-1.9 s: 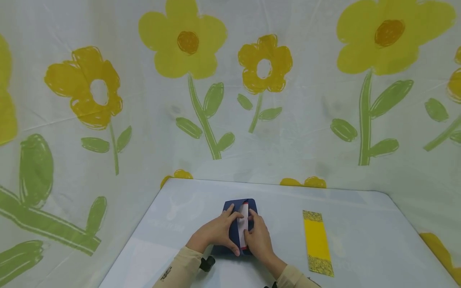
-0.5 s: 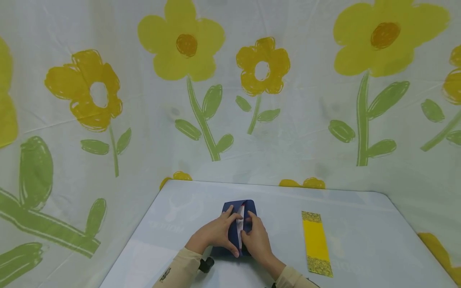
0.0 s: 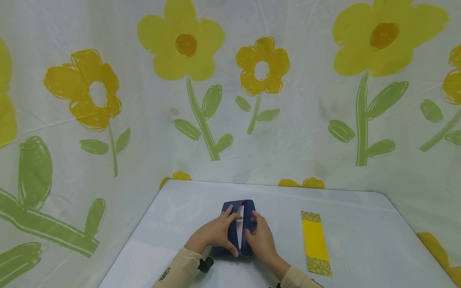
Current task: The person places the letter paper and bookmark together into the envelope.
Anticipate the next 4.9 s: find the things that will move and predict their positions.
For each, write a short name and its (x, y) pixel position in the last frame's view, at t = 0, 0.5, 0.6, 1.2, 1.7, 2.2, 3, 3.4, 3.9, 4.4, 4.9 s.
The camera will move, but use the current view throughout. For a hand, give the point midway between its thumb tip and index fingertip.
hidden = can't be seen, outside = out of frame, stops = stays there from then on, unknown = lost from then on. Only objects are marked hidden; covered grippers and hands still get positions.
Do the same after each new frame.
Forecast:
dark blue envelope: (237, 228) (238, 228) (238, 229) (240, 228) (242, 228) (244, 228) (247, 229) (248, 229) (249, 228) (250, 228) hidden
pale pink letter paper: (240, 226) (240, 227) (240, 227) (242, 226) (244, 227) (246, 227) (248, 227) (250, 227) (250, 227) (251, 227) hidden
right hand: (248, 222) (256, 222) (257, 222) (265, 223) (270, 222) (276, 222) (286, 223) (291, 223) (297, 225) (304, 226) (309, 227)

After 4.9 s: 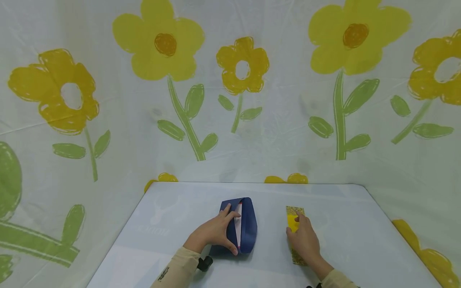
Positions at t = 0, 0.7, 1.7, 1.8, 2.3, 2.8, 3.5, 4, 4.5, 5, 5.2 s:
right hand: (293, 222) (297, 224) (298, 226) (297, 227) (297, 227) (298, 226) (302, 225) stops

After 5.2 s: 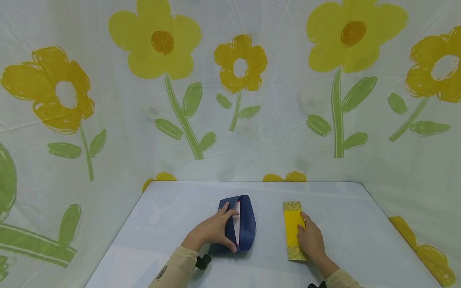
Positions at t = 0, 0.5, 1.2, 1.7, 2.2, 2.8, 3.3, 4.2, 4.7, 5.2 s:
yellow bookmark with patterned ends: (294, 230) (293, 229) (292, 228) (290, 227) (286, 226) (284, 225) (281, 224) (276, 224) (273, 223) (270, 223)
right hand: (301, 221) (301, 220) (300, 219) (296, 217) (294, 216) (290, 215) (288, 215) (282, 213) (278, 213) (275, 212)

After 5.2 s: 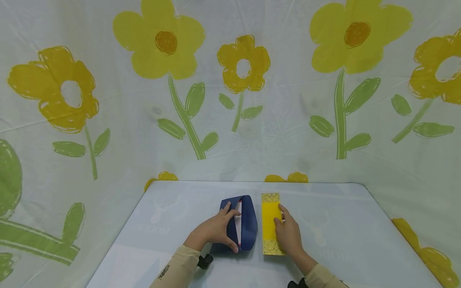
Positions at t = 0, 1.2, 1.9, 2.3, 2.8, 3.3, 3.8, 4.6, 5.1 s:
yellow bookmark with patterned ends: (272, 223) (262, 221) (257, 220) (256, 220) (254, 220) (252, 223) stops
right hand: (277, 213) (268, 211) (263, 209) (260, 209) (257, 210) (256, 213) stops

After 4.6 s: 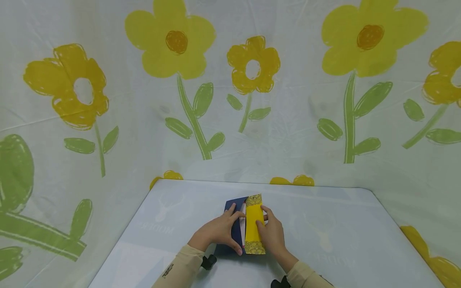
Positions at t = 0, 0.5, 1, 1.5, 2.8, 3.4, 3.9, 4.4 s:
right hand: (258, 215) (258, 214) (259, 215) (257, 216) (254, 217) (250, 216) stops

